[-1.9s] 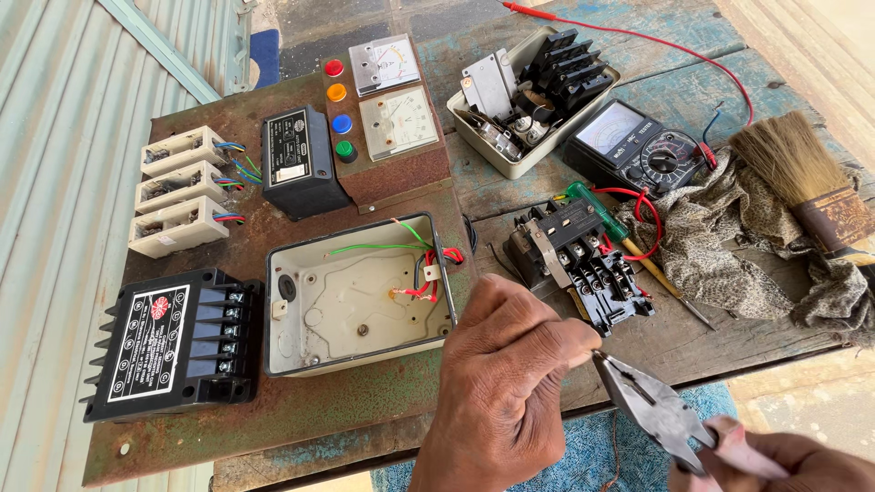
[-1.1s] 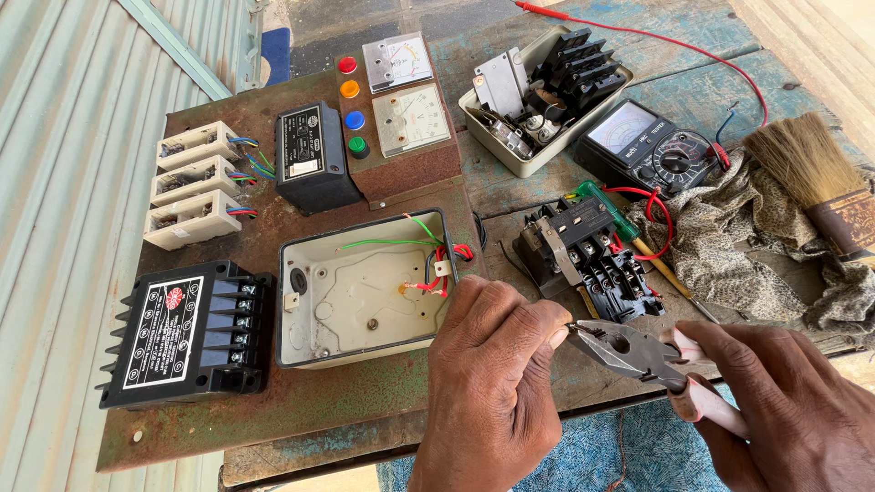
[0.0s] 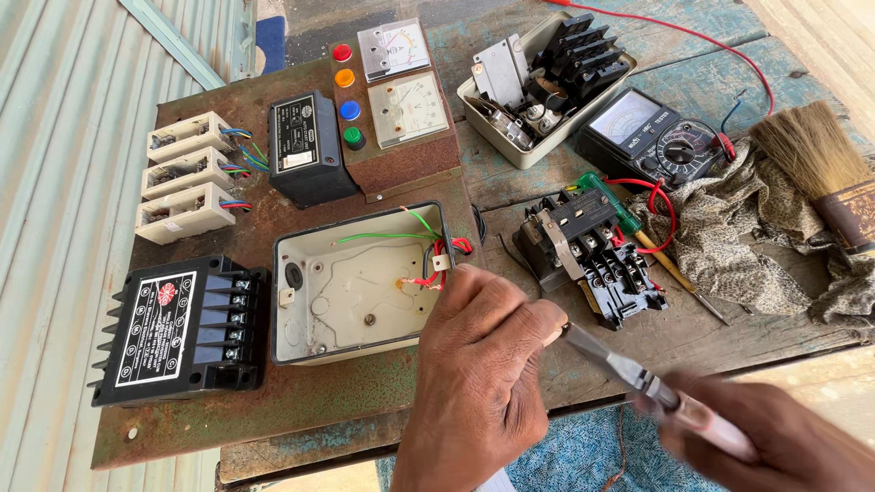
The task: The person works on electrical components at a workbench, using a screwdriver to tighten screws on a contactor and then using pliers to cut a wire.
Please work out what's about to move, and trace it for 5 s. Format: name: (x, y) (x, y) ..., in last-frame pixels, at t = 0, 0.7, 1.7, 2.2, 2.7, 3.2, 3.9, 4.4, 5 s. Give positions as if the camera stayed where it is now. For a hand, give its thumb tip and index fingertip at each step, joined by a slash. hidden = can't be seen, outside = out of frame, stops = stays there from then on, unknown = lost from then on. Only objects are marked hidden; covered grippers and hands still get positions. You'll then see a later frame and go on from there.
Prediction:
pink-handled pliers: (656, 392) (655, 373) (624, 315) (625, 298) (682, 258) (715, 358) (681, 361) (687, 393) (654, 387)
short black wire: (565, 327) (554, 318) (506, 338) (544, 328) (592, 343) (570, 318) (580, 332) (558, 336) (562, 330)
left hand: (543, 336)/(558, 321) (536, 326)/(543, 307) (465, 282)/(476, 271) (565, 389)/(560, 346) (580, 349)/(584, 332) (559, 326)/(560, 307) (569, 338)/(568, 317) (547, 336)/(551, 325) (555, 330)/(556, 320)
right hand: (679, 439)/(666, 355) (661, 407)/(659, 323) (595, 391)/(582, 342) (599, 374)/(593, 343) (629, 338)/(614, 312) (697, 390)/(694, 315) (693, 383)/(698, 332) (670, 457)/(636, 386) (674, 418)/(675, 343)

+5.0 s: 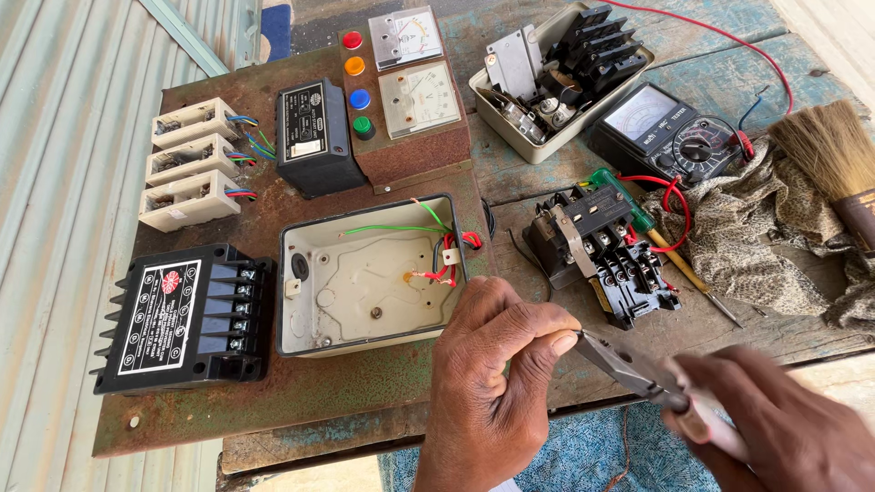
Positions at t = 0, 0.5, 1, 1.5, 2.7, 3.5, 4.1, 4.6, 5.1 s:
pink-handled pliers: (667, 391) (774, 272) (747, 251) stops
short black wire: (578, 332) (580, 330) (605, 331) (621, 346) (622, 343) (623, 344) (624, 338) (625, 337) (620, 348)
left hand: (571, 331)/(572, 321) (570, 329)/(570, 319) (599, 330)/(596, 328) (612, 341)/(617, 329) (616, 341)/(616, 330) (614, 339)/(616, 329) (613, 335)/(617, 328) (614, 333)/(617, 326) (610, 343)/(613, 332)
right hand: (685, 422)/(690, 346) (742, 331)/(763, 308) (630, 365)/(646, 328) (671, 325)/(642, 377) (625, 352)/(645, 325) (627, 356)/(644, 340) (632, 346)/(653, 324) (695, 353)/(666, 348) (655, 334)/(628, 386)

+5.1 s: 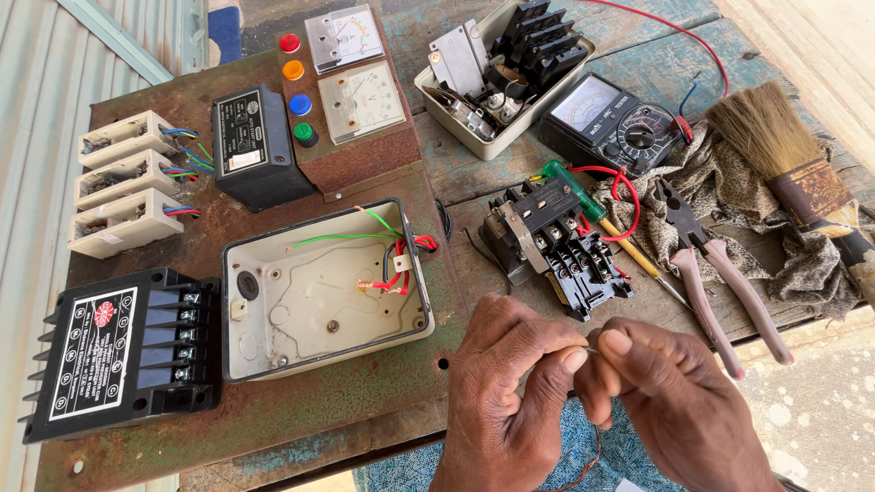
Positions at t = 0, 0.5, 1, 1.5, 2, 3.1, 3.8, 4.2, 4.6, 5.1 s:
pink-handled pliers: (696, 245) (696, 245) (696, 245) (696, 245) (696, 245) (713, 330) (666, 358) (666, 373) (722, 344) (667, 368)
short black wire: (589, 350) (601, 349) (541, 350) (547, 367) (554, 378) (589, 397) (625, 447) (599, 438) (573, 430) (628, 318)
left hand: (577, 347)/(580, 336) (593, 348)/(588, 342) (508, 282)/(514, 278) (501, 286)/(505, 282) (528, 296)/(534, 297) (586, 299)/(602, 304) (619, 317)/(623, 320) (622, 325)/(623, 334) (600, 330)/(618, 338) (618, 323)/(630, 324)
right hand: (623, 333)/(600, 387) (610, 362)/(604, 357) (604, 397)/(576, 350) (609, 361)/(582, 357) (672, 311)/(711, 267) (688, 398)/(672, 344) (649, 388)/(649, 313) (620, 411)/(615, 373) (680, 380)/(663, 368) (629, 401)/(627, 345)

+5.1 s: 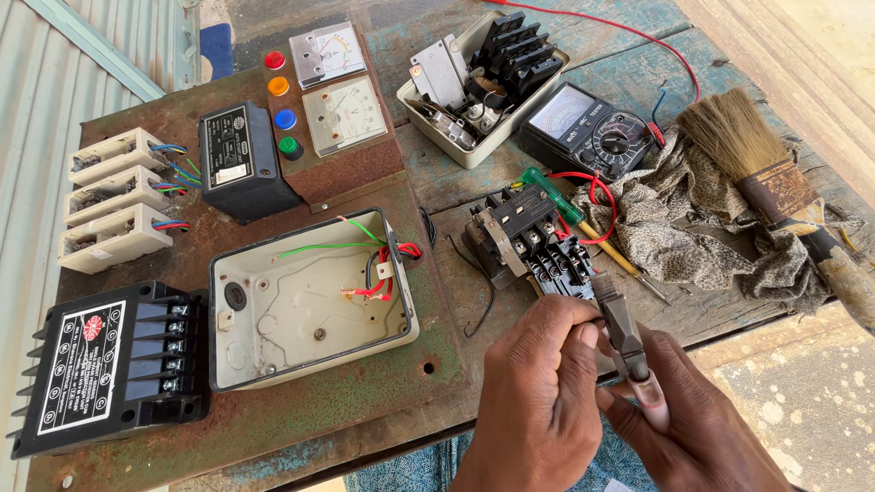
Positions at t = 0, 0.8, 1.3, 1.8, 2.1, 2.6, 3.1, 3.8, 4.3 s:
pink-handled pliers: (633, 365) (616, 369) (609, 370) (612, 376) (629, 374) (617, 381) (610, 381) (624, 386) (650, 412)
short black wire: (599, 318) (578, 411) (580, 409) (583, 407) (584, 406) hidden hidden hidden hidden
left hand: (589, 323)/(601, 324) (576, 336)/(585, 343) (571, 361)/(576, 331) (573, 357)/(575, 340) (583, 359)/(594, 363) (574, 377)/(583, 344) (567, 375)/(570, 337) (578, 377)/(584, 356) (617, 396)/(624, 365)
right hand: (610, 401)/(607, 346) (598, 395)/(609, 329) (589, 430)/(580, 372) (596, 413)/(595, 365) (615, 389)/(621, 307) (597, 429)/(590, 363) (592, 419)/(583, 362) (599, 430)/(595, 375) (692, 367)/(604, 330)

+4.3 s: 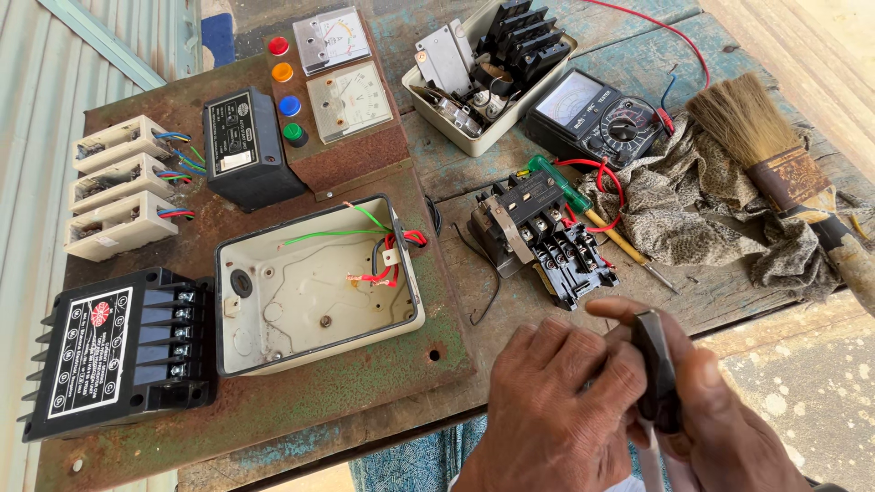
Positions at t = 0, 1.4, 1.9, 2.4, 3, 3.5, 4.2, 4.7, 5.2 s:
pink-handled pliers: (660, 403) (791, 379) (755, 223) (707, 226) stops
short black wire: hidden (512, 316) (484, 267) (477, 301) (453, 298) (495, 281) (470, 299) (471, 264) (485, 301)
short black wire: (496, 275) (496, 275) (496, 275) (496, 275) (504, 276) (614, 332) (643, 313) (610, 327) (614, 319)
left hand: (625, 388)/(634, 356) (497, 350)/(532, 376) (477, 290)/(507, 309) (496, 321)/(510, 318) (469, 324)/(461, 293) (502, 306)/(487, 275) (585, 367)/(578, 362) (548, 347)/(545, 342) (627, 345)/(617, 301)
right hand: (702, 359)/(611, 322) (797, 268)/(788, 348) (625, 204)/(678, 201) (613, 270)/(609, 260) (517, 357)/(496, 328) (615, 350)/(600, 351) (692, 315)/(659, 317) (680, 309)/(619, 310) (609, 375)/(589, 337)

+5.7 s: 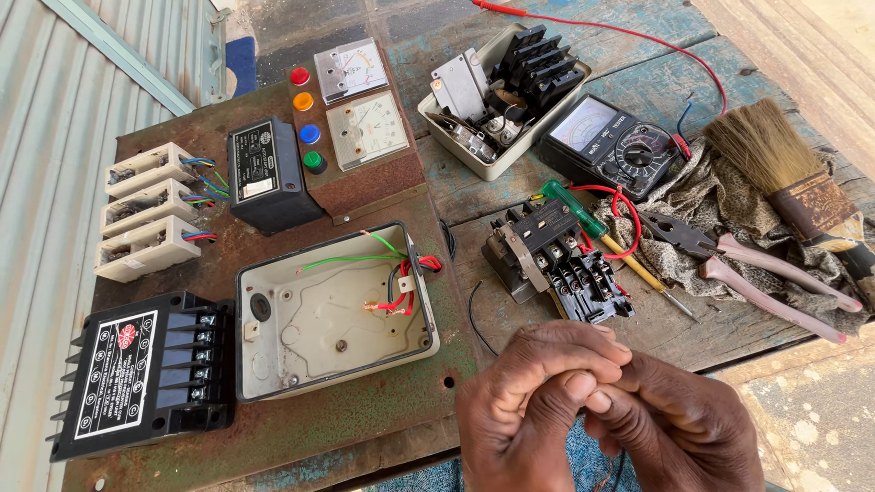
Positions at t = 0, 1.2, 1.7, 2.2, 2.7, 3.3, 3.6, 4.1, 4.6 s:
pink-handled pliers: (715, 253) (715, 253) (715, 253) (705, 254) (719, 267) (668, 326) (620, 357) (610, 355) (606, 358)
short black wire: hidden (583, 349) (615, 362) (582, 316) (576, 314) (570, 302) (572, 302) hidden hidden
left hand: (592, 362)/(609, 362) (572, 362)/(588, 318) (592, 384)/(601, 379) (572, 320)/(577, 309) (563, 324)/(571, 310) (559, 304)/(565, 296) (559, 304)/(565, 297) (560, 320)/(563, 305) (560, 323)/(563, 307)
right hand: (595, 394)/(588, 368) (611, 366)/(600, 333) (623, 362)/(627, 361) (724, 294)/(762, 244) (731, 311)/(760, 272) (673, 397)/(654, 348) (623, 431)/(613, 359) (628, 429)/(627, 344) (620, 432)/(605, 357)

